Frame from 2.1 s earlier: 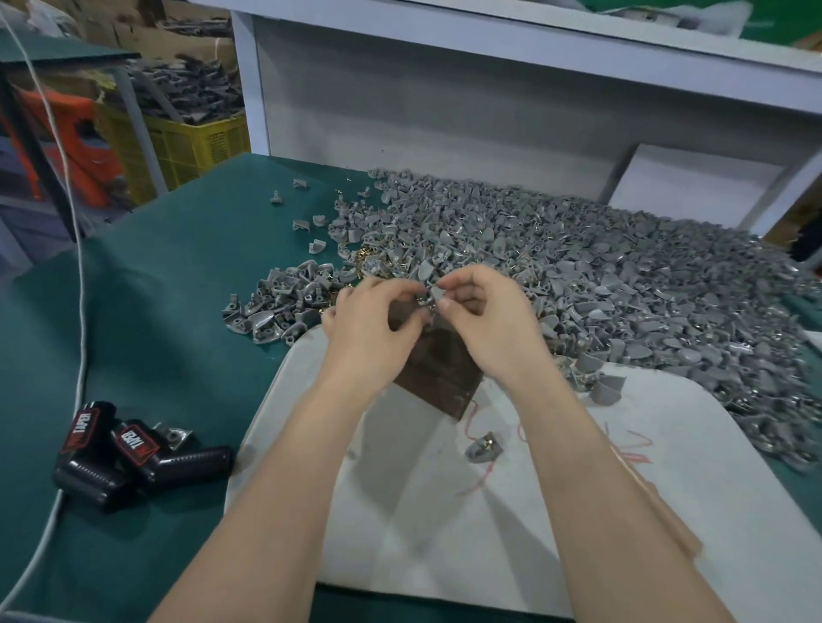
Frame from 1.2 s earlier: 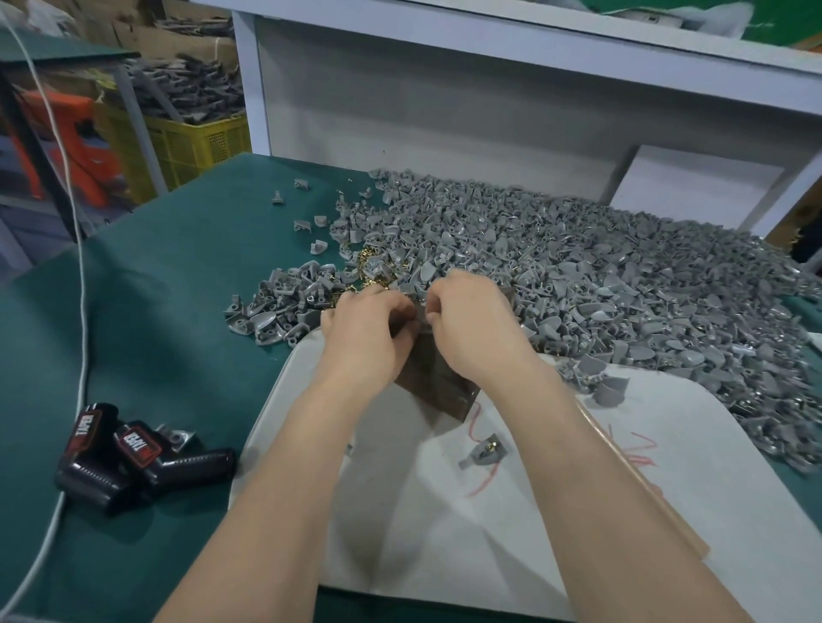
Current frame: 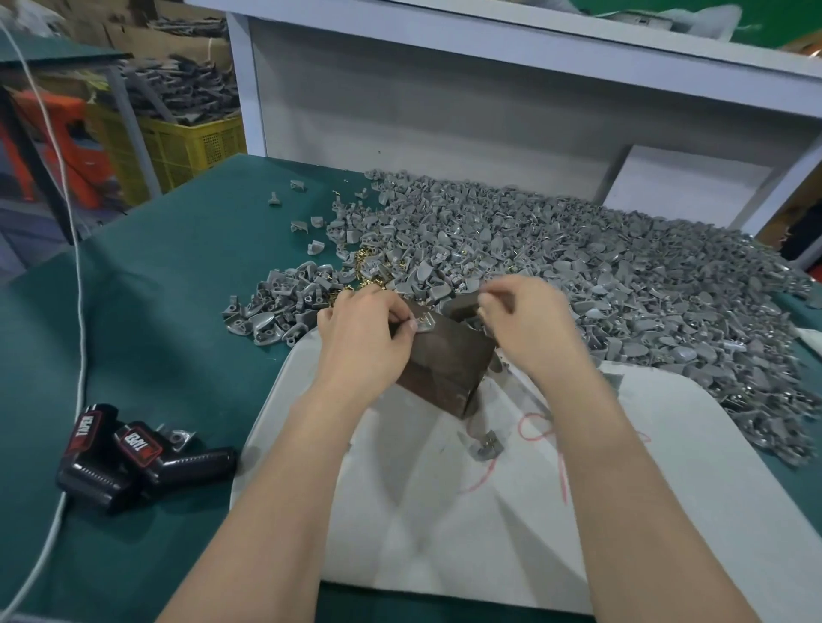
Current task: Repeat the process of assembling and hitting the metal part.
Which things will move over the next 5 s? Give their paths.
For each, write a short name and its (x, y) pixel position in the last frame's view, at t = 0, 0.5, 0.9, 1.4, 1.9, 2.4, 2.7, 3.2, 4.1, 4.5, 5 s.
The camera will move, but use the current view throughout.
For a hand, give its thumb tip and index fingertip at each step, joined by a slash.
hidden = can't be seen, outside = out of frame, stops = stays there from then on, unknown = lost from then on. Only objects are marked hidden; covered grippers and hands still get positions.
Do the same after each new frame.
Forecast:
wooden-handled hammer: (572, 405) (591, 400) (595, 394) (579, 343) (580, 398) (570, 405) stops
small grey metal part: (423, 321) (424, 321) (417, 320) (420, 315) (422, 318) (487, 232) hidden hidden hidden hidden hidden
small grey metal part: hidden hidden hidden hidden hidden hidden hidden hidden (330, 253) (353, 266) (329, 259)
left hand: (410, 311)/(412, 318) (411, 315)/(411, 319) (404, 316)/(407, 320) (402, 317)/(408, 323) (405, 310)/(411, 313) (353, 267)/(354, 247) (280, 285)/(276, 263) (283, 281)/(281, 260) (333, 254)/(333, 236) (348, 268)/(340, 260) (323, 264)/(318, 259)
right hand: (476, 296)/(471, 301) (509, 333)/(520, 341) (483, 323)/(462, 260) (507, 293)/(502, 223) (502, 325)/(493, 307) (477, 234)/(480, 213) (377, 272)/(381, 272) (429, 255)/(424, 249) (368, 220)/(360, 204) (369, 241)/(363, 236) (363, 293)/(357, 291)

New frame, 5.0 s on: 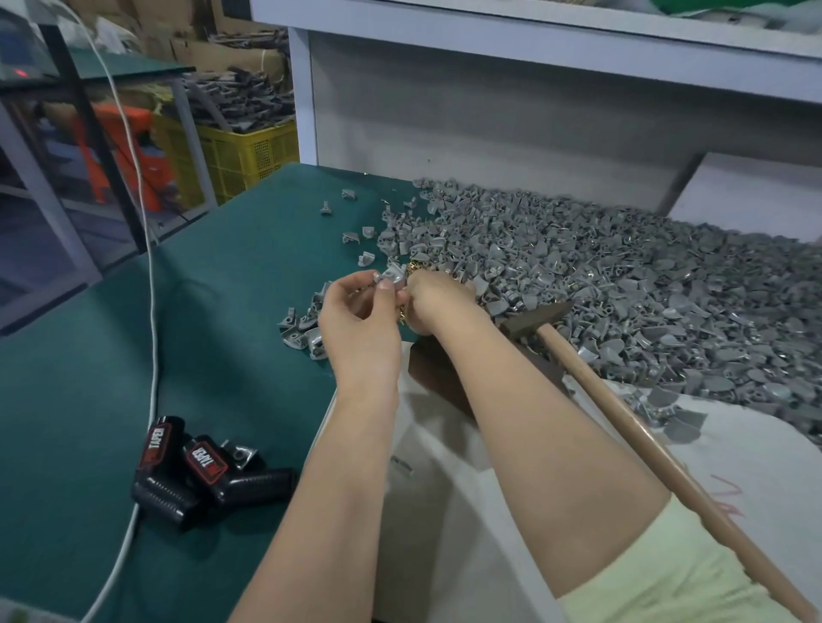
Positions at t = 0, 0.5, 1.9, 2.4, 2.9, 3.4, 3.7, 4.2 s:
wooden-handled hammer: (638, 439) (638, 439) (638, 439) (638, 439) (638, 439) (678, 458) (677, 464) (677, 464)
small grey metal part: (390, 276) (491, 328) (485, 343) (488, 346) (485, 344) (492, 345) (492, 344) (484, 343)
left hand: (383, 281)/(380, 276) (484, 322)/(485, 324) (482, 338)/(477, 339) stops
right hand: (416, 308)/(410, 305) (510, 277)/(505, 282) (491, 331)/(486, 338) (492, 335)/(492, 346) (490, 329)/(494, 338) (562, 365)/(580, 373) (530, 322)/(527, 315) (491, 327)/(486, 334)

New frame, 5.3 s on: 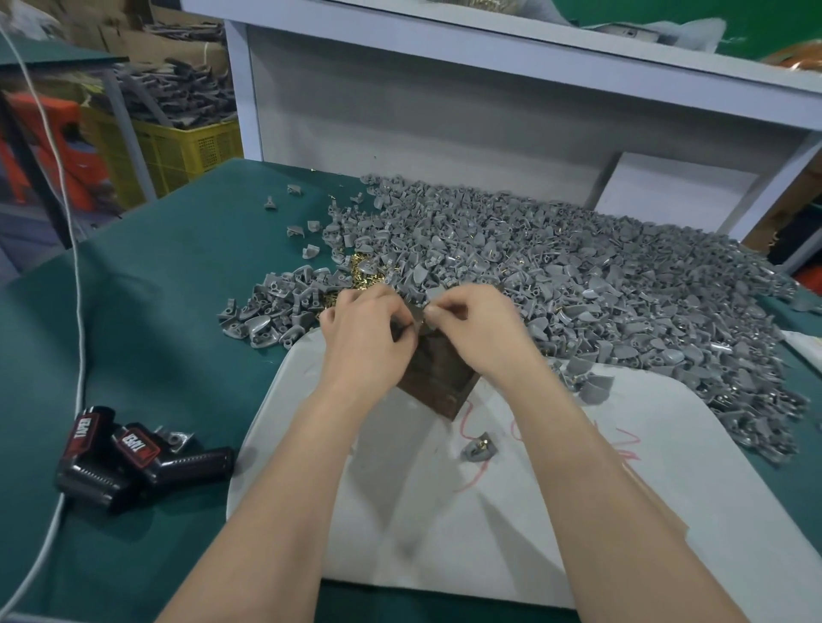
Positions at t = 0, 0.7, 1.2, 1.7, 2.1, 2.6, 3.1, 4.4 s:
wooden-handled hammer: (583, 416) (587, 376) (584, 392) (575, 353) (578, 395) (570, 406) stops
small grey metal part: (423, 324) (420, 323) (419, 325) (423, 322) (421, 322) (430, 264) hidden hidden
left hand: (413, 319)/(409, 323) (411, 315)/(407, 322) (409, 317)/(408, 321) (410, 316)/(407, 322) (411, 313)/(409, 320) (389, 279)/(392, 268) (265, 291)/(257, 266) (288, 262)/(290, 249)
right hand: (431, 303)/(425, 309) (499, 290)/(493, 247) (470, 320)/(455, 272) (493, 287)/(489, 235) (500, 308)/(505, 308) (431, 262)/(423, 256) (324, 300)/(315, 283) (342, 254)/(337, 241)

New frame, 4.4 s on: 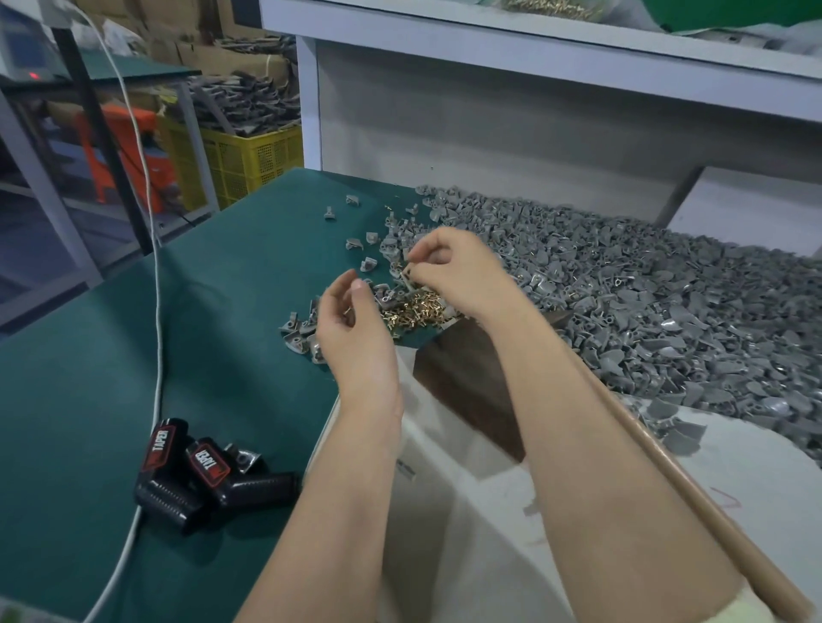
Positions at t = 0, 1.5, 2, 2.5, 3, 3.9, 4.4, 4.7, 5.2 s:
small grey metal part: (360, 280) (364, 281) (501, 354) (490, 350) stops
left hand: (357, 281)/(361, 268) (360, 280)/(356, 281) (492, 345)/(494, 348) (485, 343)/(482, 343) stops
right hand: (410, 273)/(405, 261) (395, 329)/(391, 318) (519, 326)/(518, 321) (500, 336)/(495, 342) (505, 340)/(492, 342) (501, 341)/(497, 343) (502, 344)/(496, 348) (503, 336)/(496, 342) (510, 337)/(497, 335)

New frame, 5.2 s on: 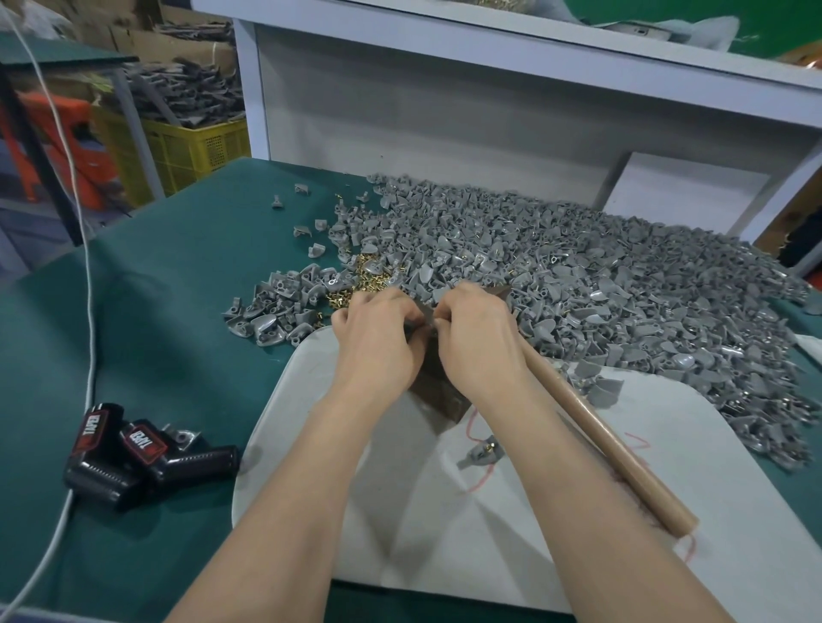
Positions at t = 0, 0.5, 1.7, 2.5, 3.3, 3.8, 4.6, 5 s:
wooden-handled hammer: (582, 414) (582, 414) (586, 355) (593, 397) (574, 412) stops
small grey metal part: (430, 324) (431, 324) (430, 324) (429, 323) (479, 247) hidden hidden hidden
small grey metal part: hidden hidden hidden hidden hidden hidden (325, 258) (306, 262)
left hand: (423, 317)/(424, 321) (424, 319)/(424, 322) (416, 316)/(416, 324) (413, 317)/(416, 321) (387, 276)/(391, 264) (280, 290)/(272, 267) (334, 261)/(328, 244) (308, 259)/(297, 264)
right hand: (446, 309)/(434, 309) (442, 313)/(438, 318) (513, 286)/(512, 232) (489, 326)/(472, 280) (476, 243)/(473, 227) (347, 278)/(319, 263) (370, 232)/(358, 240) (350, 299)/(351, 295)

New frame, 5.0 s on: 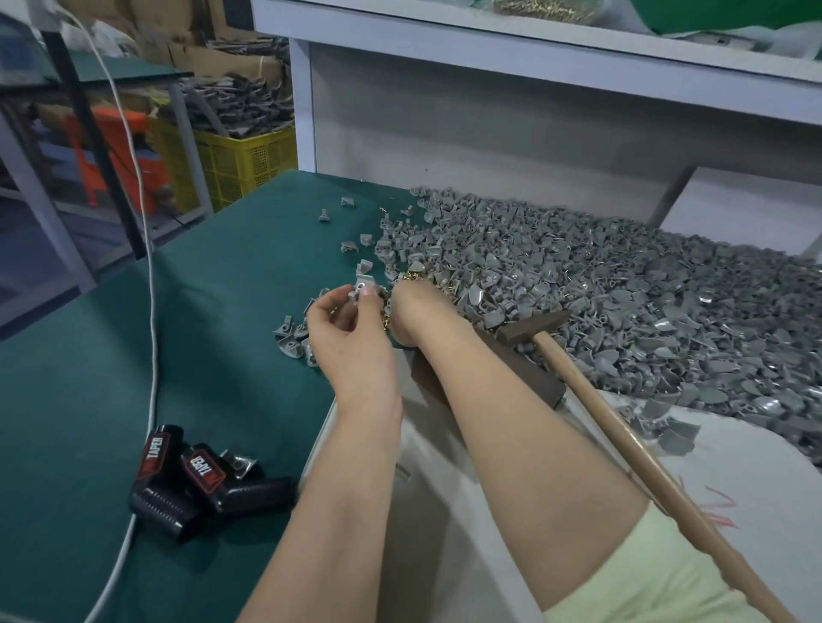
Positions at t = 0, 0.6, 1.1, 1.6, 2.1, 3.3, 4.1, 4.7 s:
small grey metal part: (363, 286) (493, 326) (503, 363) (496, 360) stops
left hand: (366, 283)/(355, 288) (486, 321)/(487, 322) (490, 356)/(490, 351) (489, 356)/(491, 355) (487, 355)/(489, 352) (486, 355)/(488, 356) (489, 353)/(493, 359) (481, 355)/(489, 358)
right hand: (399, 319)/(399, 315) (515, 277)/(515, 307) (531, 338)/(532, 334) (497, 346)/(499, 344) (501, 348)/(499, 354) (497, 349)/(494, 350) (499, 349)/(500, 354) (503, 349)/(503, 356)

